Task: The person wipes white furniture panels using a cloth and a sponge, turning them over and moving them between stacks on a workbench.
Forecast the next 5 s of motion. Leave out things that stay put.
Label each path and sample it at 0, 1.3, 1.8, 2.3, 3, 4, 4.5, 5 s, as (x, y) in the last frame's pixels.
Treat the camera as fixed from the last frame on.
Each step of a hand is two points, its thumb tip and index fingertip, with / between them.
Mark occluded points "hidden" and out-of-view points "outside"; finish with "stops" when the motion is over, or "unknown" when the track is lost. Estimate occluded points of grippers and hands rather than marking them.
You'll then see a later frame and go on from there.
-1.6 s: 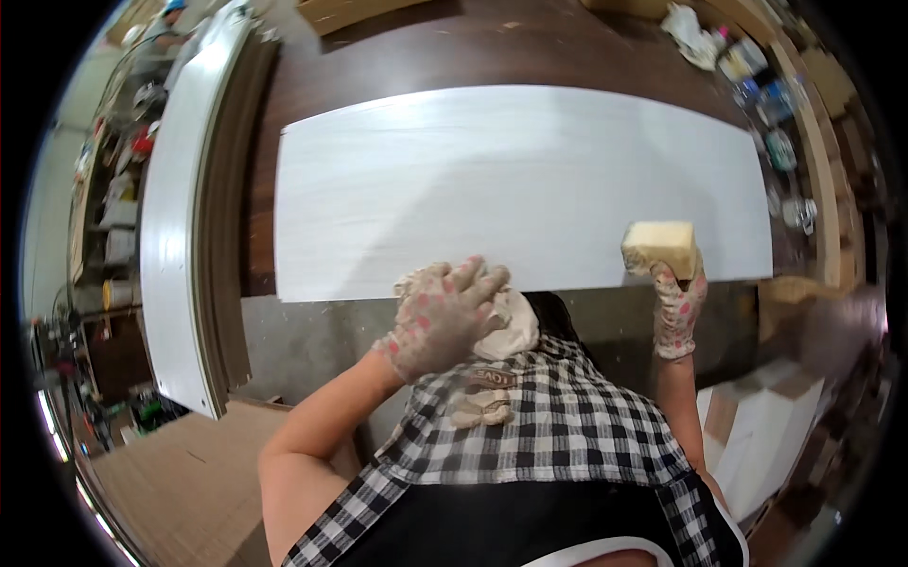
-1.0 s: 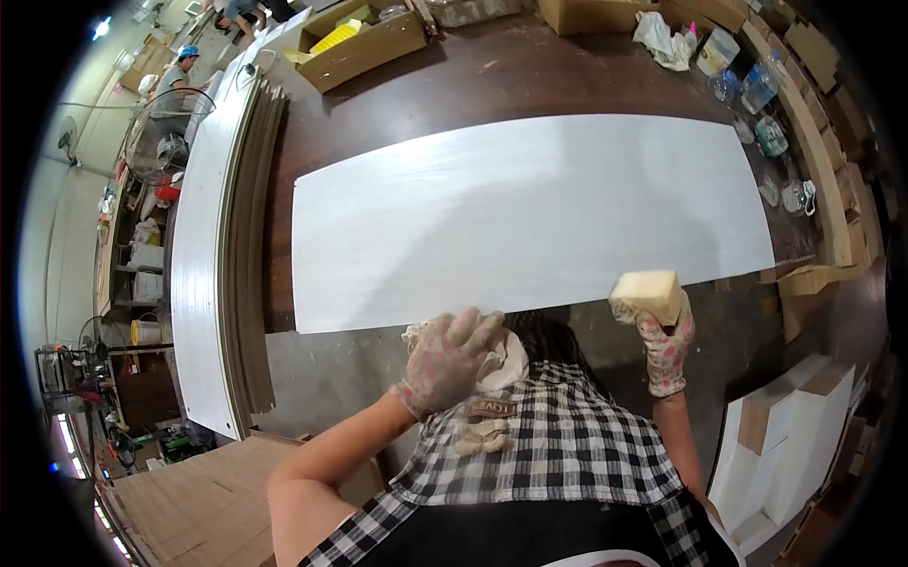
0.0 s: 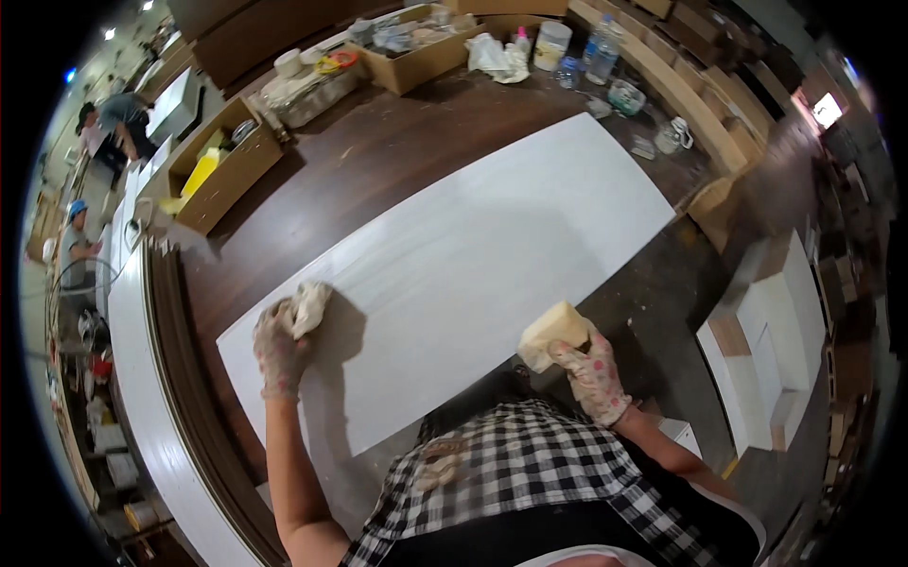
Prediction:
white furniture panel: (461, 276) (399, 303) (423, 265) (476, 252) (455, 259) (360, 342) (405, 336) (535, 263)
crumpled beige cloth: (308, 308) (269, 369) (351, 211) (435, 174) (356, 217) (286, 454) (362, 447) (587, 366)
yellow sponge: (553, 335) (531, 316) (515, 320) (553, 329) (520, 343) (482, 344) (635, 269) (703, 264)
left hand: (302, 325)/(295, 303) (268, 379)/(258, 373) (357, 230)/(348, 226) (430, 194)/(425, 182) (357, 234)/(354, 225) (303, 458)/(290, 460) (380, 431)/(373, 432) (590, 353)/(583, 345)
right hand: (557, 340)/(558, 322) (532, 323)/(532, 301) (521, 327)/(523, 306) (555, 339)/(558, 317) (523, 356)/(531, 324) (494, 353)/(476, 336) (644, 275)/(629, 258) (710, 278)/(703, 261)

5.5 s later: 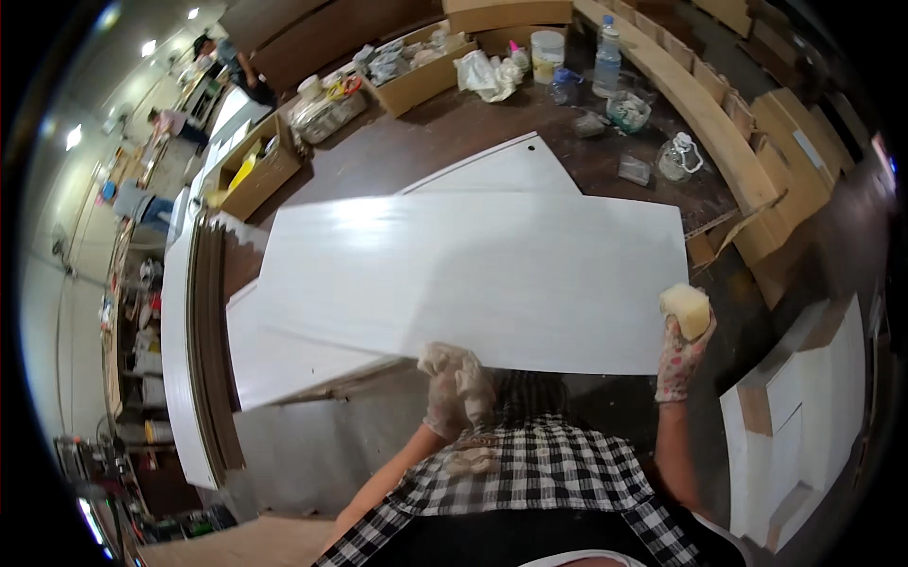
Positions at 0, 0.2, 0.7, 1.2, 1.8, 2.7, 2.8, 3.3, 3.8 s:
white furniture panel: (475, 279) (466, 267) (450, 267) stops
crumpled beige cloth: (457, 371) (461, 367) (452, 359) (379, 274) (365, 280) (356, 281) (354, 283) (366, 274) (271, 301)
yellow sponge: (685, 309) (675, 246) (633, 182) (519, 208) stops
dark gray sanding block: (634, 170) (634, 170) (634, 170) (634, 170) (634, 216) (631, 250) hidden hidden hidden
left hand: (468, 372)/(470, 360) (474, 370)/(478, 353) (463, 374)/(468, 351) (392, 269)/(383, 259) (367, 267)/(370, 262) (359, 270)/(361, 260) (357, 273)/(358, 262) (369, 264)/(366, 253) (274, 290)/(273, 285)
right hand: (673, 315)/(700, 296) (663, 256)/(684, 237) (623, 197)/(643, 177) (537, 214)/(525, 189) (618, 214)/(629, 189) (635, 238)/(646, 219) (650, 233)/(661, 218) (529, 305)/(536, 277) (429, 352)/(431, 333)

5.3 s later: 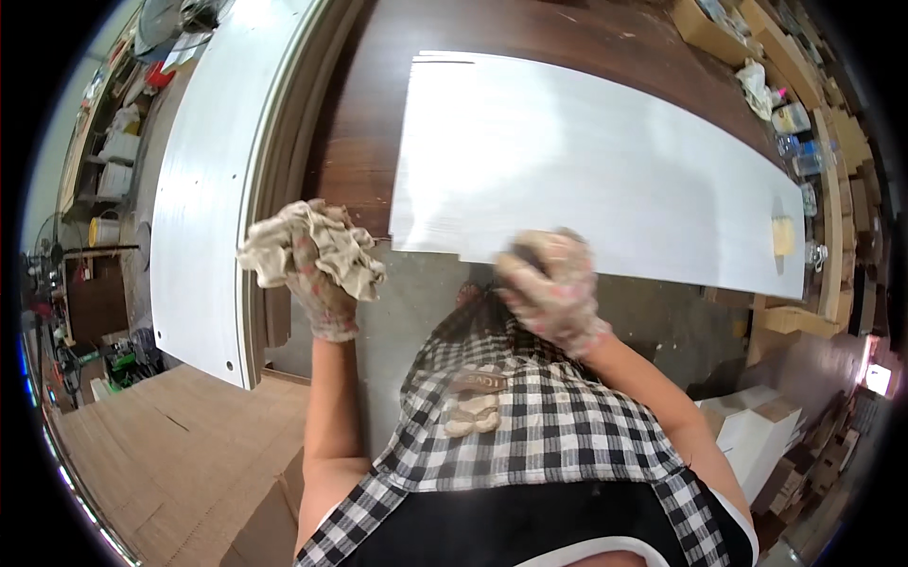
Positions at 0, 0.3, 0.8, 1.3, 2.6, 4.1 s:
crumpled beige cloth: (312, 248) (330, 252) (340, 205) (423, 156) (486, 118) (653, 171)
yellow sponge: (782, 235) (782, 235) (782, 235) (782, 235) (788, 284) (794, 332)
dark gray sanding block: (522, 261) (423, 271) (566, 291) (682, 309) (771, 322) hidden
left hand: (294, 221)/(321, 197) (312, 236)/(334, 210) (324, 188)/(356, 159) (449, 139)/(457, 120) (514, 104)/(512, 93) (671, 167)/(660, 153)
right hand: (503, 276)/(499, 260) (435, 289)/(420, 277) (625, 275)/(636, 259) (676, 306)/(700, 294) (793, 293)/(797, 265) (787, 325)/(790, 327)

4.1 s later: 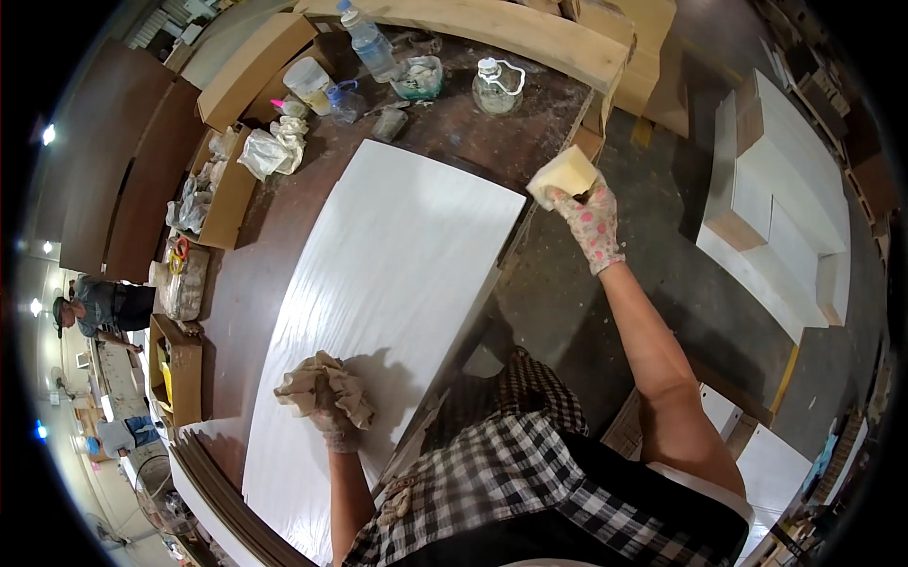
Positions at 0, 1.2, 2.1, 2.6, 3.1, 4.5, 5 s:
crumpled beige cloth: (324, 388) (322, 385) (371, 518) (385, 544) (389, 555) (363, 524) (307, 436)
yellow sponge: (562, 177) (528, 244) (418, 436) (349, 539) outside (393, 465) (578, 167)
left hand: (319, 379)/(320, 364) (324, 377)/(321, 361) (380, 511)/(373, 498) (396, 546)/(381, 536) (397, 555)/(384, 546) (372, 533)/(365, 513) (327, 447)/(316, 435)
right hand: (546, 193)/(563, 171) (506, 270)/(529, 237) (429, 427)/(437, 402) (371, 520)/(357, 511) outside/(337, 560) (413, 438)/(414, 418) (566, 173)/(589, 152)

